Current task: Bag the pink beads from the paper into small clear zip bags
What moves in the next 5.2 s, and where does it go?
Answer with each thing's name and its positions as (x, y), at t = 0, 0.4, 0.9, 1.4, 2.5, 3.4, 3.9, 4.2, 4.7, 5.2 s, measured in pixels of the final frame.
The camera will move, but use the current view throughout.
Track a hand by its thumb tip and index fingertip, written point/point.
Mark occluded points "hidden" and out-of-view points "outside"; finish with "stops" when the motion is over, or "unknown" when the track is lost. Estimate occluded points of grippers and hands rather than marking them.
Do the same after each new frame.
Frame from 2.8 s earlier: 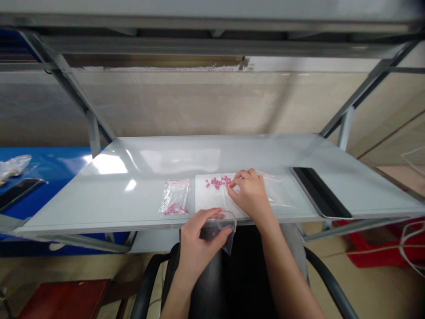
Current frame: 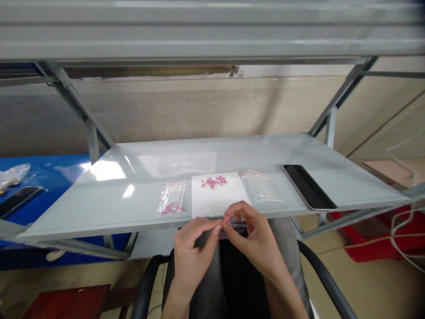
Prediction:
small clear zip bag with pink beads: (224, 230) (223, 230) (221, 228) (218, 228) (207, 230) (172, 194) stops
small clear zip bag with red seal: (262, 188) (262, 188) (262, 188) (262, 188) (262, 188) (262, 188) (271, 196) (242, 195) (224, 206) (211, 214)
left hand: (218, 226)/(225, 227) (215, 226)/(220, 225) (211, 225)/(216, 226) (205, 224)/(210, 225) (190, 227)/(196, 233) (255, 197)/(260, 182) (266, 202)/(276, 195) (246, 201)/(241, 188) (213, 203)/(211, 193) (187, 204)/(183, 191)
right hand: (226, 224)/(225, 219) (227, 222)/(228, 222) (225, 221)/(230, 208) (226, 218)/(230, 204) (218, 229)/(214, 236) (270, 199)/(271, 186) (281, 200)/(274, 196) (253, 209)/(247, 203) (239, 205)/(238, 213) (224, 220)/(225, 225)

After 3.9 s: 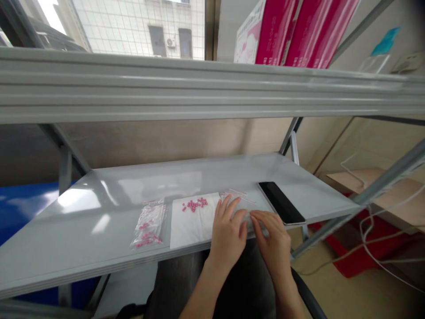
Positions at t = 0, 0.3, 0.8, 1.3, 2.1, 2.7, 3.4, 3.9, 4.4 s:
small clear zip bag with red seal: (246, 215) (216, 218) (201, 231) (188, 241) (195, 255) (192, 260) (200, 264) (199, 260) (193, 249)
left hand: (242, 221)/(250, 214) (219, 223)/(217, 209) (188, 228)/(189, 218) (162, 233)/(159, 218) (199, 250)/(192, 274) (190, 277)/(186, 287) (218, 306)/(204, 233) (208, 282)/(202, 235) (202, 258)/(195, 231)
right hand: (254, 219)/(248, 215) (227, 231)/(220, 225) (214, 227)/(214, 236) (199, 246)/(202, 252) (186, 270)/(200, 272) (198, 270)/(207, 284) (202, 259)/(217, 273) (205, 251)/(217, 267) (202, 250)/(205, 253)

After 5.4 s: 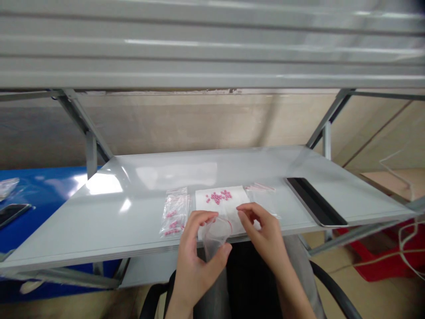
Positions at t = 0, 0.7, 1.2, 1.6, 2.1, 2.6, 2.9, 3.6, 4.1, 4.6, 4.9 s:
small clear zip bag with red seal: (216, 238) (213, 232) (213, 228) (213, 227) (213, 227) (212, 227) (212, 227) (212, 228) (212, 227) (219, 253) (217, 238)
left hand: (222, 240)/(217, 218) (220, 230)/(215, 216) (223, 229)/(215, 212) (222, 229)/(213, 210) (221, 228)/(213, 210) (221, 228)/(212, 209) (221, 228)/(212, 210) (221, 228)/(214, 210) (219, 229)/(212, 211) (235, 265)/(217, 230) (230, 245)/(216, 219)
right hand: (241, 211)/(237, 212) (220, 204)/(219, 207) (225, 208)/(224, 210) (226, 197)/(223, 200) (223, 201)/(219, 202) (223, 209)/(221, 212) (227, 198)/(224, 199) (218, 200)/(216, 203) (223, 210)/(222, 212) (234, 197)/(231, 199) (231, 198)/(230, 199)

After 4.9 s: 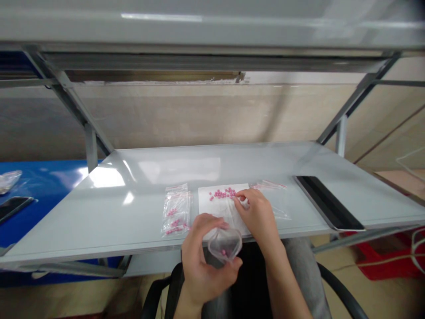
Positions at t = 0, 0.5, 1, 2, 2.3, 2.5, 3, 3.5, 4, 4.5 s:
small clear zip bag with red seal: (224, 245) (222, 233) (220, 230) (221, 230) (221, 230) (220, 230) (220, 231) (241, 258) (248, 269) (248, 268)
left hand: (238, 253)/(222, 223) (228, 235)/(219, 214) (230, 233)/(221, 213) (227, 233)/(220, 213) (228, 233)/(221, 213) (229, 233)/(221, 213) (233, 235)/(222, 211) (225, 238)/(225, 243) (239, 259)/(243, 271) (239, 256)/(244, 267)
right hand: (237, 197)/(236, 198) (233, 195)/(231, 200) (228, 202)/(230, 208) (231, 194)/(227, 196) (230, 199)/(228, 200) (230, 211)/(225, 213) (234, 234)/(231, 236) (253, 248)/(255, 252) (251, 262)/(251, 266) (252, 259)/(251, 263)

